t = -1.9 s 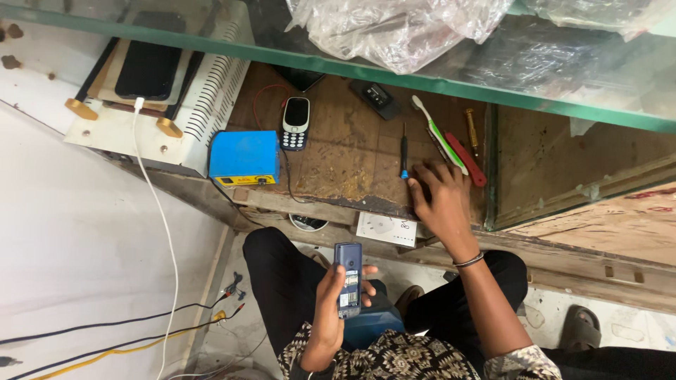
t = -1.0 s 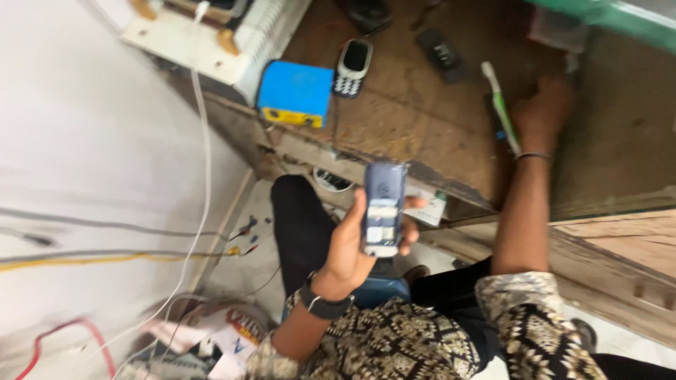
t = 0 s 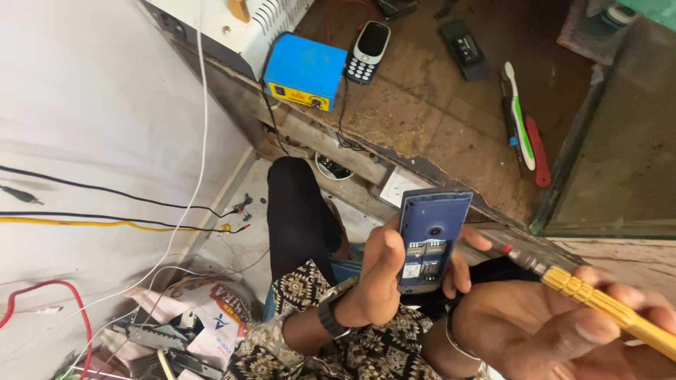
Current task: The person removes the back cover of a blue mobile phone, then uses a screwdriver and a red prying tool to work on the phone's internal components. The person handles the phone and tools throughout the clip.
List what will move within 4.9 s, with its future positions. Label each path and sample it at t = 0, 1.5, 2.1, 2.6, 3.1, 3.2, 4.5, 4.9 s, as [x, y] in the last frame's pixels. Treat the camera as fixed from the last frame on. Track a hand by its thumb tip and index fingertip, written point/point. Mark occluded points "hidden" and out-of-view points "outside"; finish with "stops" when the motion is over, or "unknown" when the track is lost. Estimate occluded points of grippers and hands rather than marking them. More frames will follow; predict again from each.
blue mobile phone: [430, 242] [442, 246] [444, 248] [439, 251] [445, 248] [443, 252] [469, 277] [481, 296]
gold screwdriver: [597, 301] [571, 241] [567, 247] [569, 248] [579, 248] [583, 254] [533, 255] [522, 262]
left hand: [388, 233]/[458, 205] [380, 235]/[467, 225] [382, 230]/[465, 225] [396, 225]/[465, 237] [408, 225]/[467, 240] [409, 225]/[468, 242] [487, 324]/[471, 224] [493, 334]/[496, 260]
right hand: [614, 303]/[648, 305] [575, 253]/[616, 247] [563, 253]/[637, 277] [551, 243]/[639, 267] [555, 250]/outside [552, 249]/outside [553, 261]/[532, 251] [537, 267]/[526, 260]

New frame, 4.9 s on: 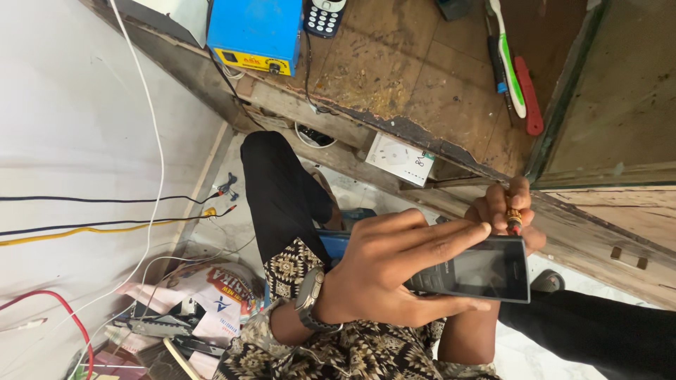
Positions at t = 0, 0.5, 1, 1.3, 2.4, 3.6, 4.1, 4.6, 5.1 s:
blue mobile phone: [465, 268] [459, 271] [466, 276] [465, 275] [382, 256] [387, 214] [396, 229] [391, 222] [405, 228]
gold screwdriver: [513, 217] [515, 220] [517, 224] [521, 217] [504, 305] [469, 242] [488, 263] [481, 253] [470, 241]
left hand: [481, 305]/[478, 227] [474, 309]/[475, 229] [477, 311]/[479, 236] [477, 315]/[479, 231] [353, 285]/[406, 218] [368, 241]/[405, 189] [367, 250]/[406, 194] [366, 235]/[407, 194] [392, 249]/[413, 196]
right hand: [529, 220]/[517, 214] [528, 228]/[522, 210] [537, 220]/[520, 214] [535, 225]/[530, 205] [487, 292]/[495, 291] [456, 243]/[456, 220] [455, 259]/[464, 232] [448, 240]/[462, 223] [459, 244]/[446, 225]

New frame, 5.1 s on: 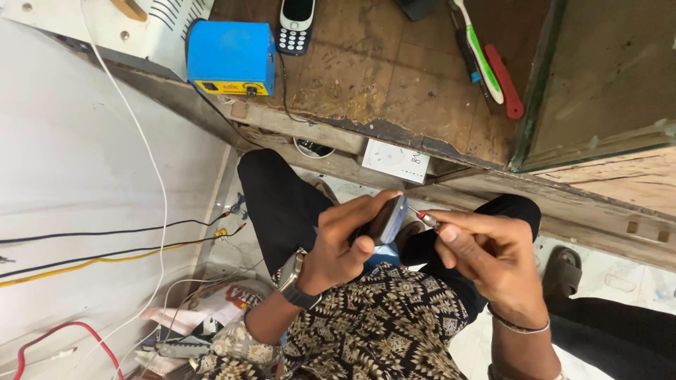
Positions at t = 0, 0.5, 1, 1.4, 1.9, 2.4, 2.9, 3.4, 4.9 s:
blue mobile phone: [387, 222] [396, 234] [377, 219] [360, 212] [318, 208] [340, 208] [359, 187] [371, 183] [307, 206]
gold screwdriver: [441, 227] [471, 250] [447, 235] [412, 197] [422, 60] [432, 55] stops
red prying tool: [504, 81] [504, 81] [504, 81] [504, 81] [504, 81] [504, 81] [504, 81] [504, 81] [513, 52]
green and white toothbrush: [478, 47] [478, 47] [478, 47] [478, 47] [478, 47] [479, 2] [440, 191] [424, 242] [414, 58]
left hand: [371, 243]/[395, 189] [376, 254]/[409, 200] [355, 209]/[400, 203] [335, 191]/[377, 195] [286, 187]/[339, 184] [303, 178]/[377, 183] [344, 167]/[377, 160] [363, 170]/[382, 172] [297, 190]/[314, 183]
right hand: [447, 231]/[433, 214] [452, 242]/[449, 223] [426, 227]/[430, 205] [415, 209]/[401, 188] [416, 64]/[418, 47] [484, 18]/[490, 11] [438, 199]/[449, 174] [420, 248]/[426, 224] [508, 76]/[515, 48]

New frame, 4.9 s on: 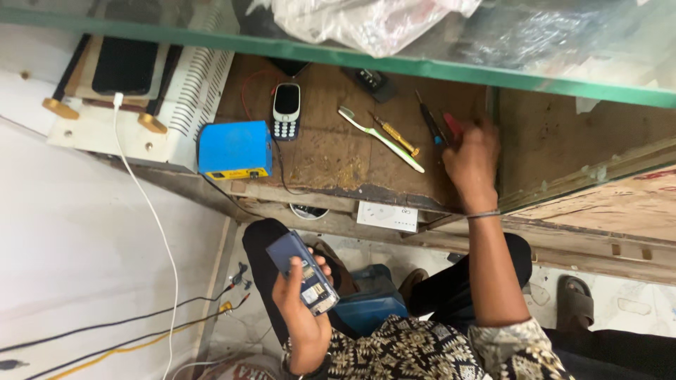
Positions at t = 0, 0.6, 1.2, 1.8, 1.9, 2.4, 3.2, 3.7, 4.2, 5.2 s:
blue mobile phone: [302, 273] [319, 262] [319, 276] [344, 299] [345, 297] [346, 303] [346, 304] [355, 300] [362, 296] [379, 292]
red prying tool: [454, 127] [463, 121] [420, 295] [396, 332] [394, 334] [390, 341] [390, 337] [389, 333] [388, 329] [414, 326]
left hand: [292, 260]/[307, 251] [321, 249]/[324, 242] [331, 273]/[326, 250] [367, 296]/[363, 281] [368, 296]/[365, 283] [369, 301]/[364, 288] [372, 301]/[362, 284] [376, 301]/[369, 288] [379, 298]/[373, 289] [397, 295]/[390, 290]
right hand: [455, 144]/[455, 124] [467, 140]/[461, 103] [473, 306]/[446, 279] [440, 331]/[432, 299] [440, 336]/[433, 302] [437, 340]/[436, 312] [431, 333]/[436, 307] [431, 333]/[434, 307] [426, 330]/[425, 303] [443, 324]/[449, 300]

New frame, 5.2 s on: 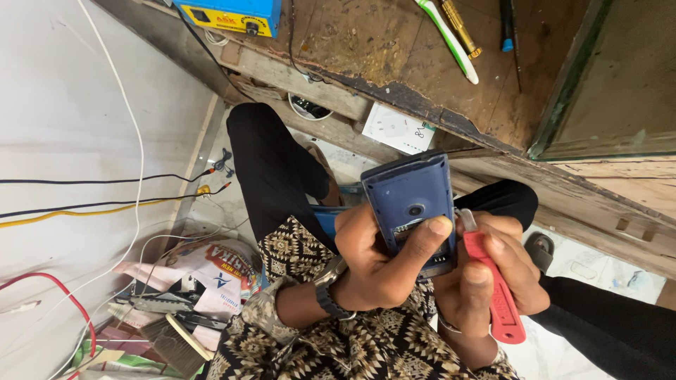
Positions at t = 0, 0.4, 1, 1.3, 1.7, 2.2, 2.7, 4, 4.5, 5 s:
blue mobile phone: [414, 215] [419, 214] [419, 224] [416, 227] [407, 223] [405, 219] [394, 212] [383, 207] [414, 238] [378, 207]
red prying tool: [493, 278] [491, 283] [502, 289] [501, 288] [493, 282] [488, 280] [486, 282] [484, 299] [492, 297] [492, 308]
left hand: [439, 225]/[428, 216] [443, 223]/[431, 219] [445, 239]/[457, 235] [448, 240]/[450, 230] [438, 233]/[436, 216] [434, 227]/[422, 209] [423, 215]/[414, 192] [404, 210]/[394, 179] [440, 241]/[423, 204] [401, 213]/[388, 178]
right hand: [480, 269]/[498, 244] [483, 270]/[500, 244] [494, 275]/[496, 249] [485, 277]/[501, 260] [468, 266]/[482, 265] [474, 262]/[481, 234] [475, 266]/[481, 238] [475, 287]/[478, 261] [479, 266]/[474, 240] [487, 300]/[492, 273]

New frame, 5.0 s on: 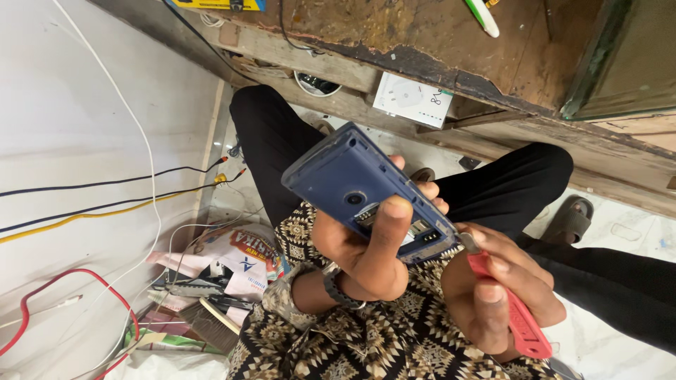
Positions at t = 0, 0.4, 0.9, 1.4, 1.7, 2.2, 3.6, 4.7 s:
blue mobile phone: [372, 196] [390, 219] [397, 223] [397, 234] [397, 231] [402, 215] [412, 205] [432, 211]
red prying tool: [508, 298] [531, 305] [546, 303] [549, 307] [552, 312] [554, 308] [550, 321] [549, 304]
left hand: [396, 202]/[381, 162] [452, 252]/[414, 186] [458, 247]/[444, 223] [463, 257]/[446, 228] [464, 257]/[447, 233] [463, 245]/[445, 234] [460, 247]/[449, 233] [471, 252]/[460, 239]
right hand: [503, 288]/[507, 259] [528, 305]/[535, 280] [540, 294]/[545, 267] [540, 295]/[540, 270] [530, 282]/[532, 261] [530, 278]/[525, 260] [508, 274]/[508, 265] [515, 257]/[525, 249]

